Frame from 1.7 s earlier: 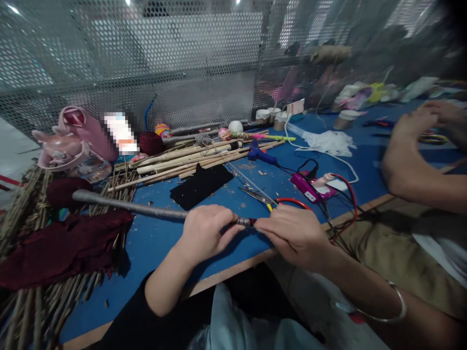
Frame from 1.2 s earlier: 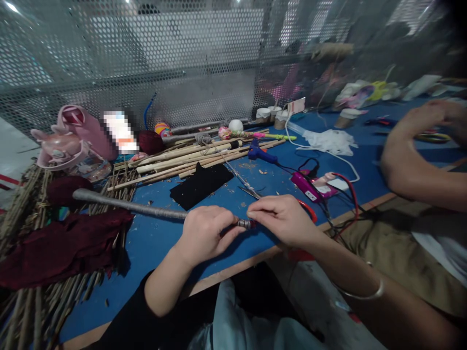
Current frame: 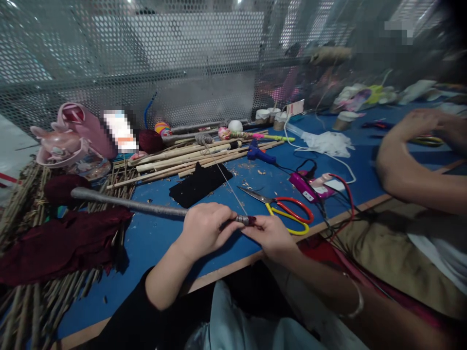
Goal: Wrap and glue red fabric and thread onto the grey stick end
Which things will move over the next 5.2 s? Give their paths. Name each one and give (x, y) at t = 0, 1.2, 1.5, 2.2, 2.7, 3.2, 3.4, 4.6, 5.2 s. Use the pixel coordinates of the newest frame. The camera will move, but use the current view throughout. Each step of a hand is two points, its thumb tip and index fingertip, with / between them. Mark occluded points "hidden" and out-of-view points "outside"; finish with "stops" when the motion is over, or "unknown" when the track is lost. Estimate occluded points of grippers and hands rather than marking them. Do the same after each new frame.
grey thread: (233, 193) (232, 190) (242, 189) (236, 181) (236, 190) (238, 183) (236, 184) (250, 178) (248, 183)
left hand: (240, 226)/(233, 221) (238, 218)/(228, 212) (236, 216)/(230, 210) (236, 216)/(234, 211) (237, 214)/(235, 209) (240, 222)/(238, 214) (242, 225)/(237, 214) (242, 224)/(240, 212) (239, 221)/(236, 210)
right hand: (241, 227)/(238, 231) (238, 220)/(232, 218) (246, 226)/(237, 222) (245, 198)/(242, 201) (238, 231)/(233, 235) (245, 204)/(244, 208) (246, 206)/(247, 208) (257, 207)/(250, 210) (264, 209)/(261, 212)

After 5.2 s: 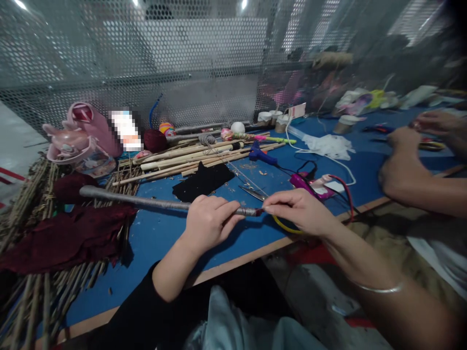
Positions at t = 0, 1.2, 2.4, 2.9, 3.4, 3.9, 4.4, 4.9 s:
grey thread-wrapped stick: (171, 206) (175, 208) (171, 204) (170, 201) (163, 199) (163, 204) (163, 209) (160, 207)
grey thread: (250, 182) (228, 171) (233, 179) (236, 181) (234, 182) (236, 190) (238, 189) (238, 196)
left hand: (241, 217)/(239, 207) (250, 225)/(244, 217) (237, 216)/(231, 207) (230, 202)/(232, 195) (225, 198)/(226, 194) (232, 209)/(230, 204) (239, 219)/(236, 210) (236, 215)/(234, 206)
right hand: (265, 207)/(263, 210) (235, 188)/(235, 191) (236, 198)/(234, 201) (232, 205)/(228, 204) (232, 204)/(228, 210) (241, 218)/(236, 219) (244, 203)/(243, 207) (237, 229)/(234, 230)

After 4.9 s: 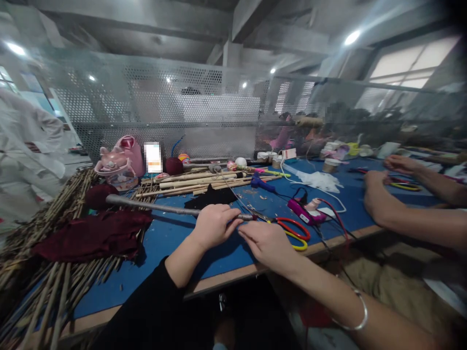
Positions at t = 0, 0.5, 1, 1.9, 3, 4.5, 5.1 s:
grey thread-wrapped stick: (180, 210) (182, 212) (181, 211) (189, 214) (192, 217) (187, 212) (185, 210)
left hand: (241, 221)/(239, 216) (243, 225)/(242, 218) (242, 220)/(240, 215) (248, 231)/(244, 227) (249, 233)/(239, 233) (245, 230)/(241, 225) (242, 227)/(239, 220)
right hand: (243, 233)/(239, 237) (242, 212)/(243, 217) (248, 231)/(243, 232) (259, 188)/(262, 178) (265, 195)/(266, 194) (293, 235)/(272, 217) (282, 232)/(279, 239)

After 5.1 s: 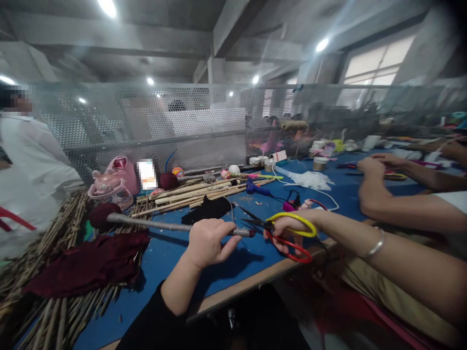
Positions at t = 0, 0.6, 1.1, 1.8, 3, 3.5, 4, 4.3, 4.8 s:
grey thread: (233, 215) (237, 217) (245, 272) (245, 225) (241, 232) (242, 230) (244, 231) (247, 232) (246, 226)
red and yellow scissors: (283, 232) (260, 217) (262, 217) (271, 219) stops
left hand: (238, 239)/(234, 231) (240, 242)/(238, 234) (242, 241)/(239, 234) (242, 242)/(246, 218) (244, 240)/(244, 225) (242, 240)/(243, 223) (246, 244)/(246, 227) (246, 244)/(245, 228) (247, 244)/(240, 231)
right hand: (277, 238)/(276, 245) (246, 215)/(250, 224) (261, 225)/(249, 208) (236, 215)/(232, 217) (243, 233)/(243, 238) (245, 228)/(246, 222) (241, 231)/(252, 219) (248, 229)/(257, 220) (249, 218)/(256, 217)

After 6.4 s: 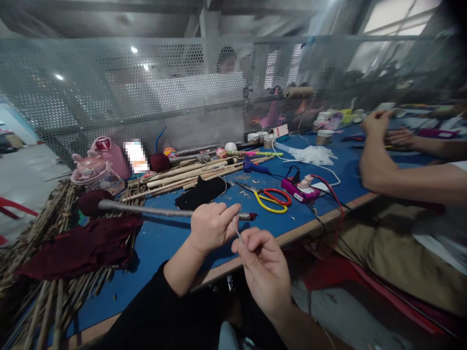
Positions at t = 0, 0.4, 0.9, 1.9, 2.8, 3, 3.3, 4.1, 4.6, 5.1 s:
grey thread: (238, 233) (236, 237) (263, 222) (245, 227) (246, 229) (246, 229) (245, 226) (245, 226) (246, 220) (240, 203)
blue hot glue gun: (254, 167) (254, 167) (254, 167) (270, 174) (278, 206) (279, 206) (284, 195) (247, 174) stops
left hand: (238, 217)/(240, 206) (241, 218)/(237, 204) (243, 220)/(235, 211) stops

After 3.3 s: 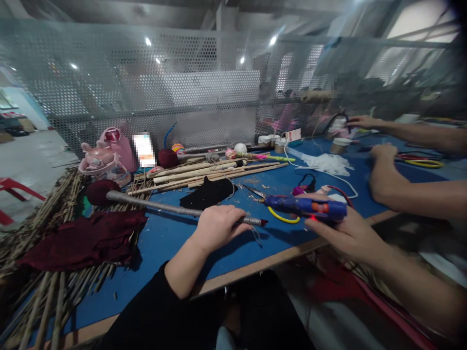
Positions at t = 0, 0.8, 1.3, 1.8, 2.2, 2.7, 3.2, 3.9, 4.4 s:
grey thread: (256, 234) (257, 234) (260, 229) (252, 209) (250, 224) (248, 221) (254, 207) (247, 224) (254, 215)
blue hot glue gun: (308, 207) (265, 179) stops
left hand: (253, 229)/(243, 218) (253, 228)/(244, 217) (253, 227)/(243, 217) (252, 229)/(244, 219) (247, 222)/(244, 214) (247, 221)/(245, 214) (250, 223)/(246, 216) (250, 218)/(246, 211) (251, 223)/(246, 218)
right hand: (302, 218)/(293, 202) (271, 187)/(262, 178) (271, 228)/(267, 237) (252, 204)/(253, 206) (248, 225)/(245, 225) (256, 229)/(250, 229) (254, 204)/(254, 208) (254, 235)/(244, 231) (264, 215)/(258, 216)

